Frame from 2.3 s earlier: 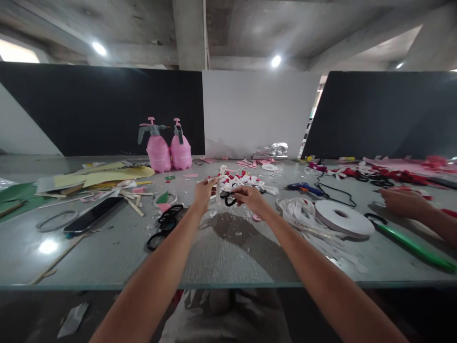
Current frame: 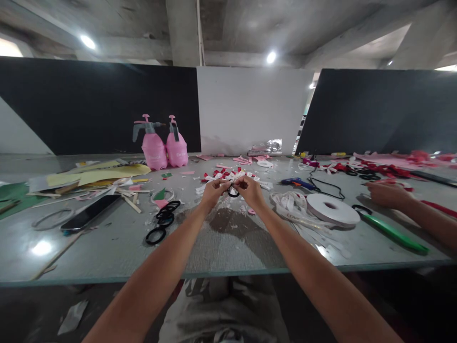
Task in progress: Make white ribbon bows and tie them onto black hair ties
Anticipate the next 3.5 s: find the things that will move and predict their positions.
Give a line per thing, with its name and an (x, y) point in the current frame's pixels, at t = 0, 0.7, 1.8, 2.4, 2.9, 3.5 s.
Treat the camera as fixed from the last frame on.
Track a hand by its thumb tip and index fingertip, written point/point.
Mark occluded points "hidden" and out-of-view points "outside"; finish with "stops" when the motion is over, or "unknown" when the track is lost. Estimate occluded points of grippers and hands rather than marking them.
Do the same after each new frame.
left hand: (231, 184)/(231, 183) (230, 187)/(230, 185) (230, 191)/(231, 191) (227, 182)/(229, 185) (220, 186)/(222, 179) (225, 184)/(225, 185)
right hand: (235, 186)/(236, 185) (233, 189)/(238, 175) (234, 189)/(235, 179) (228, 189)/(228, 181) (239, 188)/(236, 185) (232, 190)/(230, 187)

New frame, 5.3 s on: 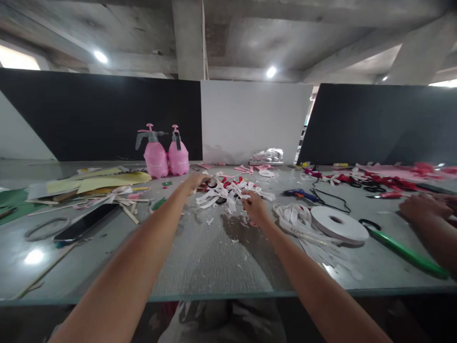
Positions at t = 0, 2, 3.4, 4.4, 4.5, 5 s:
long white ribbon strip: hidden (295, 201) (230, 211) (236, 220) stops
left hand: (210, 178)/(208, 182) (257, 204)/(258, 205) (234, 189)/(230, 193) (237, 193)/(237, 196) (236, 191)/(237, 194) (238, 199)/(235, 200)
right hand: (242, 200)/(240, 195) (301, 186)/(303, 189) (249, 185)/(249, 195) (237, 188)/(242, 198) stops

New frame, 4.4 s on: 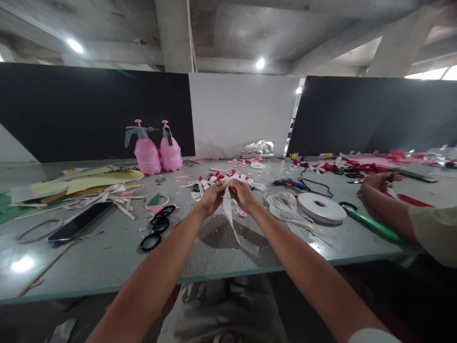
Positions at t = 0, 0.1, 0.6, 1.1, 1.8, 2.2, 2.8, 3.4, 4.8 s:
left hand: (229, 185)/(229, 187) (228, 183)/(230, 186) (231, 191)/(228, 192) (228, 191)/(232, 188) (230, 192)/(229, 192) (224, 188)/(220, 191) (227, 193)/(224, 194) (226, 193)/(225, 188) (225, 194)/(227, 194)
right hand: (229, 180)/(235, 189) (229, 179)/(234, 189) (229, 181)/(233, 188) (233, 182)/(234, 181) (231, 181)/(233, 182) (225, 192)/(227, 197) (232, 193)/(227, 196) (226, 192)/(226, 197) (227, 191)/(227, 195)

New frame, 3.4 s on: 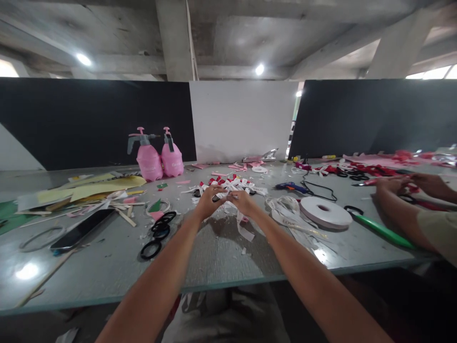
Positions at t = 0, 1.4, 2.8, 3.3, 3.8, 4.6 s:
long white ribbon strip: (237, 212) (232, 208) (233, 211) (233, 209) (231, 207) (230, 206)
left hand: (226, 198)/(226, 193) (226, 199)/(229, 199) stops

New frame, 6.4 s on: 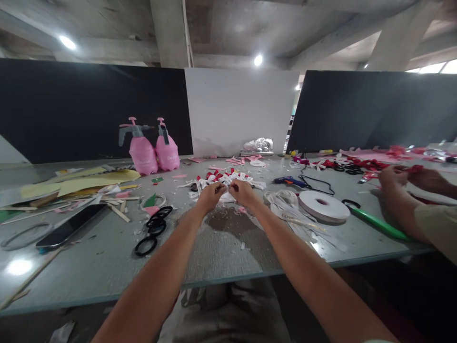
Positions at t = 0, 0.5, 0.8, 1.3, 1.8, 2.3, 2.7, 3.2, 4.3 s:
long white ribbon strip: (228, 197) (227, 200) (226, 198) (225, 200) (227, 210) (225, 207) (224, 202) (225, 204) (238, 189)
left hand: (226, 189)/(226, 191) (228, 189)/(227, 192) (225, 188)/(225, 191) (225, 187)/(224, 193) (225, 184)/(223, 192) (216, 177)/(211, 189) (213, 177)/(211, 187) (222, 182)/(219, 192) (216, 180)/(214, 184)
right hand: (232, 189)/(231, 191) (228, 189)/(231, 196) (228, 190)/(232, 197) (224, 188)/(228, 198) (226, 183)/(231, 193) (235, 178)/(241, 189) (226, 190)/(231, 193) (225, 187)/(229, 193) (256, 164)/(251, 174)

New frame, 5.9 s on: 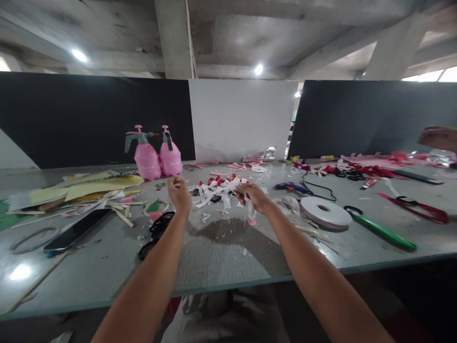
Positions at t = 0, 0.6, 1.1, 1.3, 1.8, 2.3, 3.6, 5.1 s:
long white ribbon strip: (248, 205) (228, 198) (227, 199) (228, 199) (227, 199) (231, 191) (228, 194) (227, 200)
left hand: (183, 176)/(182, 177) (215, 183)/(212, 191) (223, 191)/(225, 188) (228, 193)/(225, 198) (231, 193)/(223, 200) (222, 186)/(218, 194) (227, 185)/(226, 187) (225, 194)/(224, 195)
right hand: (237, 185)/(235, 194) (233, 193)/(228, 200) (231, 193)/(228, 200) (230, 194)/(232, 201) (231, 196)/(234, 198) (238, 183)/(238, 189) (232, 183)/(234, 194) (227, 192)/(233, 206)

